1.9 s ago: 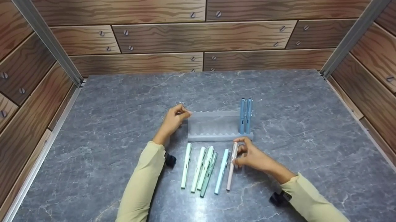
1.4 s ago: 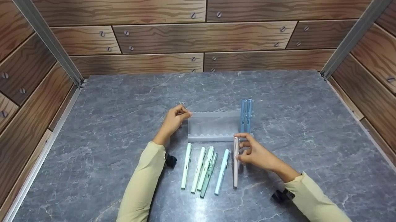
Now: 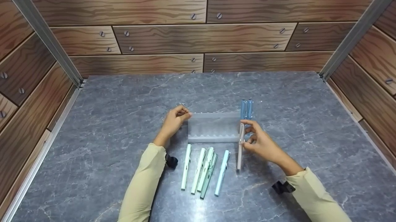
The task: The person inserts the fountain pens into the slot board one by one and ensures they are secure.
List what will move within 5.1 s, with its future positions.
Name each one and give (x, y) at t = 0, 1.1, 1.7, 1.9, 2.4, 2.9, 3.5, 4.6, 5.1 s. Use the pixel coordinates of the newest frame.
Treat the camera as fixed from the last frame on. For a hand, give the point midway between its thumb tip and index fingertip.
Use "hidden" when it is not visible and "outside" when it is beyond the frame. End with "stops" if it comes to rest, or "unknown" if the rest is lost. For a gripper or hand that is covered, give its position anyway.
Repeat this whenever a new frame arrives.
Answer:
pinkish-beige fountain pen: (241, 147) (241, 132) (241, 126) (241, 124) (241, 120) (240, 119) stops
right hand: (245, 135) (247, 124) (247, 118) (247, 116) (246, 113) (245, 111) (243, 114) stops

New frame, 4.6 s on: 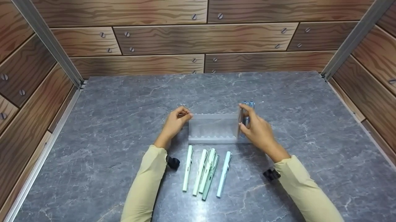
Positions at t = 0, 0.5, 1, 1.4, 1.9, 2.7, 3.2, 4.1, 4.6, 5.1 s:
right hand: (244, 117) (244, 117) (243, 115) (243, 115) (244, 118) (240, 132) (237, 144) (235, 158) (234, 161) (234, 162)

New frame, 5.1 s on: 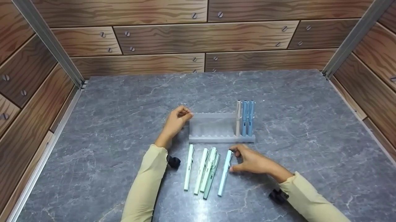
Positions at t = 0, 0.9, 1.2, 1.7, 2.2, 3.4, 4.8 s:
light blue fountain pen: (225, 173) (225, 174) (225, 173) (227, 171) (229, 166) (233, 155) (230, 137)
right hand: (235, 161) (235, 161) (235, 161) (236, 158) (237, 153) (238, 142) (238, 128)

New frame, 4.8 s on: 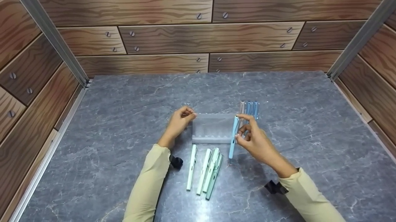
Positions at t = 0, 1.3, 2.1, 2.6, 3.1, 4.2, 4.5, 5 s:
light blue fountain pen: (234, 138) (237, 124) (238, 122) (237, 122) (237, 122) stops
right hand: (241, 129) (245, 119) (245, 116) (243, 117) (242, 116) (244, 115) (244, 116) (240, 125)

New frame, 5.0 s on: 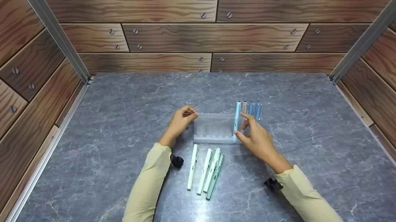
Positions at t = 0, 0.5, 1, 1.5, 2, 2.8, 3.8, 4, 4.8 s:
right hand: (242, 125) (236, 134) (229, 149) (226, 158) (225, 161) (223, 161) (225, 163) (226, 162) (228, 156)

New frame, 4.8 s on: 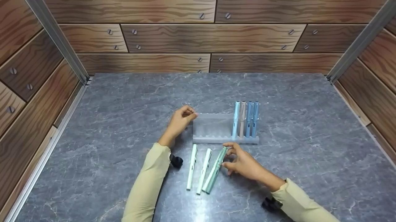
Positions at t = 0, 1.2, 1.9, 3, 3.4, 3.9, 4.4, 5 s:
dark green fountain pen: (217, 170) (211, 176) (211, 176) (213, 175) (215, 172) (220, 168) (225, 166) (227, 160)
right hand: (227, 156) (223, 159) (213, 161) (211, 161) (212, 159) (215, 155) (220, 153) (224, 148)

